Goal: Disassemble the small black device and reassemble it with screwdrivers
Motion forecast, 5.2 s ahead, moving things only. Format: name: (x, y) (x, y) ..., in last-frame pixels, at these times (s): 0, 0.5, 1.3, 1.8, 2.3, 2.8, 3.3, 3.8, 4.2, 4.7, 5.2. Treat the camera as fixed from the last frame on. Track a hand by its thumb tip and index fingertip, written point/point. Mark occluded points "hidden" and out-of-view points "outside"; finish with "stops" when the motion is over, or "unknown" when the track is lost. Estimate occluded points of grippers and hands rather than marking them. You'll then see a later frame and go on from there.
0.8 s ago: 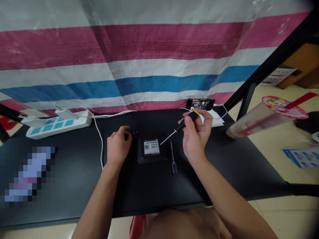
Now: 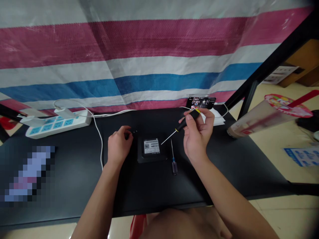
yellow and black screwdriver: (181, 125) (181, 126) (181, 126) (180, 129) (184, 132) (182, 143) (180, 139) stops
small blue-handled screwdriver: (173, 158) (173, 158) (173, 158) (173, 158) (173, 158) (173, 158) (173, 158) (191, 159) (178, 146) (178, 150) (178, 155)
left hand: (130, 135)/(131, 129) (131, 134)/(132, 130) (131, 134)/(132, 131) (139, 135)/(137, 130) (160, 165)/(157, 142) (157, 163)/(157, 144) (158, 164)/(152, 144) (158, 168)/(150, 139) (153, 169)/(151, 139) (152, 168)/(151, 143) (152, 168)/(151, 144)
right hand: (187, 117)/(199, 113) (187, 117)/(199, 112) (187, 117)/(199, 112) (186, 117)/(196, 112) (176, 118)/(182, 113) (175, 133)/(177, 129) (174, 168)/(179, 166) (193, 159)/(195, 152) (178, 141)/(183, 137) (179, 144)/(182, 142) (173, 151)/(177, 147)

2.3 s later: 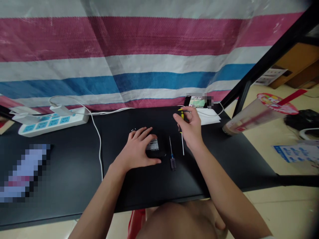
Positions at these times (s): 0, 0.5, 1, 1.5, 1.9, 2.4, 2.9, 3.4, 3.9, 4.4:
yellow and black screwdriver: (182, 129) (180, 140) (179, 138) stops
small blue-handled screwdriver: (172, 155) (172, 155) (172, 155) (189, 153) (176, 142) (177, 146) (177, 151) (176, 150) (172, 142) (182, 153)
left hand: (159, 161)/(156, 140) (156, 159)/(156, 141) (157, 161)/(151, 142) (157, 164)/(149, 136) (152, 165)/(150, 136) (151, 164)/(150, 140) (151, 164)/(150, 141) (151, 164)/(151, 141) stops
right hand: (174, 115)/(181, 110) (174, 131)/(175, 127) (172, 164)/(177, 162) (191, 153)/(193, 147) (177, 136)/(181, 133) (177, 140)/(181, 138) (172, 147)/(175, 144) (168, 149)/(169, 147) (167, 141)/(168, 140) (183, 144)/(186, 149)

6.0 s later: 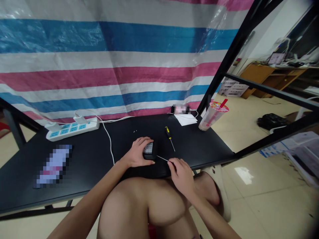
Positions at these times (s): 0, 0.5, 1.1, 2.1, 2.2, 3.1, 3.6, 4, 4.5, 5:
small blue-handled screwdriver: (168, 161) (169, 160) (169, 159) (169, 159) (169, 159) (171, 153) (170, 152) (171, 151) stops
left hand: (153, 164)/(153, 142) (153, 165)/(156, 142) (153, 165)/(160, 146) (158, 161)/(162, 151) (158, 161)/(162, 151) (157, 160)/(161, 147) (157, 160)/(160, 146) (157, 160)/(159, 147) (157, 160)/(159, 147) (158, 162)/(162, 147)
right hand: (169, 163)/(168, 165) (172, 160)/(171, 163) (170, 160)/(169, 160) (170, 159)/(169, 161) (170, 159)/(169, 161) (174, 153)/(174, 155) (173, 152)/(173, 153) (173, 151)/(174, 153) (171, 152)/(173, 153) (171, 150)/(171, 152)

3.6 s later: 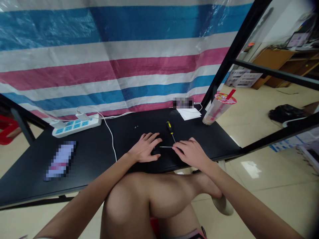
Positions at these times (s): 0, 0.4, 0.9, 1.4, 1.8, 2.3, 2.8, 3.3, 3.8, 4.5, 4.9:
small blue-handled screwdriver: (172, 147) (172, 147) (172, 147) (171, 145) (169, 142) (170, 143) (171, 143) (170, 144) (170, 143) (171, 140) (174, 136)
small black device case: (153, 147) (153, 147) (154, 147) (156, 148) (156, 146) (156, 145) (158, 146) (161, 147) (160, 146) (153, 147) (153, 147)
black device cover with metal plate: hidden hidden hidden hidden hidden hidden hidden hidden hidden (123, 134) (125, 146)
left hand: (158, 156)/(161, 142) (158, 156)/(161, 142) (158, 155)/(161, 142) (159, 157)/(164, 143) (160, 157)/(163, 139) (160, 157)/(160, 138) (161, 157)/(160, 143) (162, 158)/(163, 142) (163, 155)/(162, 140) (118, 133)/(114, 130) (115, 142)/(115, 137)
right hand: (175, 147)/(175, 149) (175, 146)/(175, 148) (173, 147)/(175, 149) (172, 145)/(173, 147) (170, 143)/(171, 145) (171, 144)/(170, 145) (171, 145)/(170, 146) (171, 145)/(170, 146) (171, 144)/(171, 145) (173, 142)/(172, 143) (177, 142)/(179, 135)

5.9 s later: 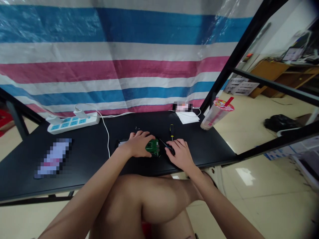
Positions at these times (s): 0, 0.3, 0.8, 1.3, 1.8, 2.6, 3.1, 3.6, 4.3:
green circuit board: (152, 147) (154, 145) (151, 148) (151, 150) (152, 148) (153, 147) (153, 142) (157, 124) (158, 134)
left hand: (151, 156)/(156, 141) (159, 154)/(160, 139) (147, 161)/(151, 139) (148, 162)/(149, 142) (149, 163)/(150, 140) (150, 162)/(148, 136) (149, 163)/(149, 130) (144, 126)/(136, 118) (150, 126)/(149, 125)
right hand: (167, 148)/(167, 144) (169, 148)/(167, 147) (158, 145)/(159, 147) (161, 147)/(163, 148) (161, 147)/(162, 145) (158, 139)/(156, 138) (158, 136)/(158, 136) (166, 121)/(167, 120) (165, 123)/(163, 125)

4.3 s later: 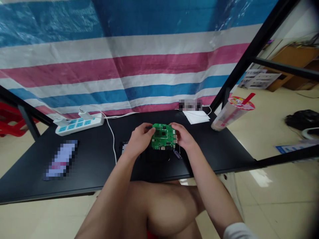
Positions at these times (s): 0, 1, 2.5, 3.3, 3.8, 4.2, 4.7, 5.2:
green circuit board: (163, 137) (162, 121) (153, 125) (152, 127) (145, 126) (160, 124) (160, 125) (151, 120)
left hand: (155, 128)/(153, 127) (154, 123)/(147, 120) (139, 115)/(158, 116) (138, 118)/(151, 119) (133, 117)/(143, 117) (155, 118)/(158, 121) (153, 122)/(150, 122) (145, 120)/(143, 120)
right hand: (171, 125)/(169, 126) (171, 123)/(172, 125) (169, 125)/(164, 129) (168, 130)/(163, 133) (168, 128)/(165, 124) (163, 134)/(161, 125) (169, 128)/(168, 123) (178, 117)/(180, 113)

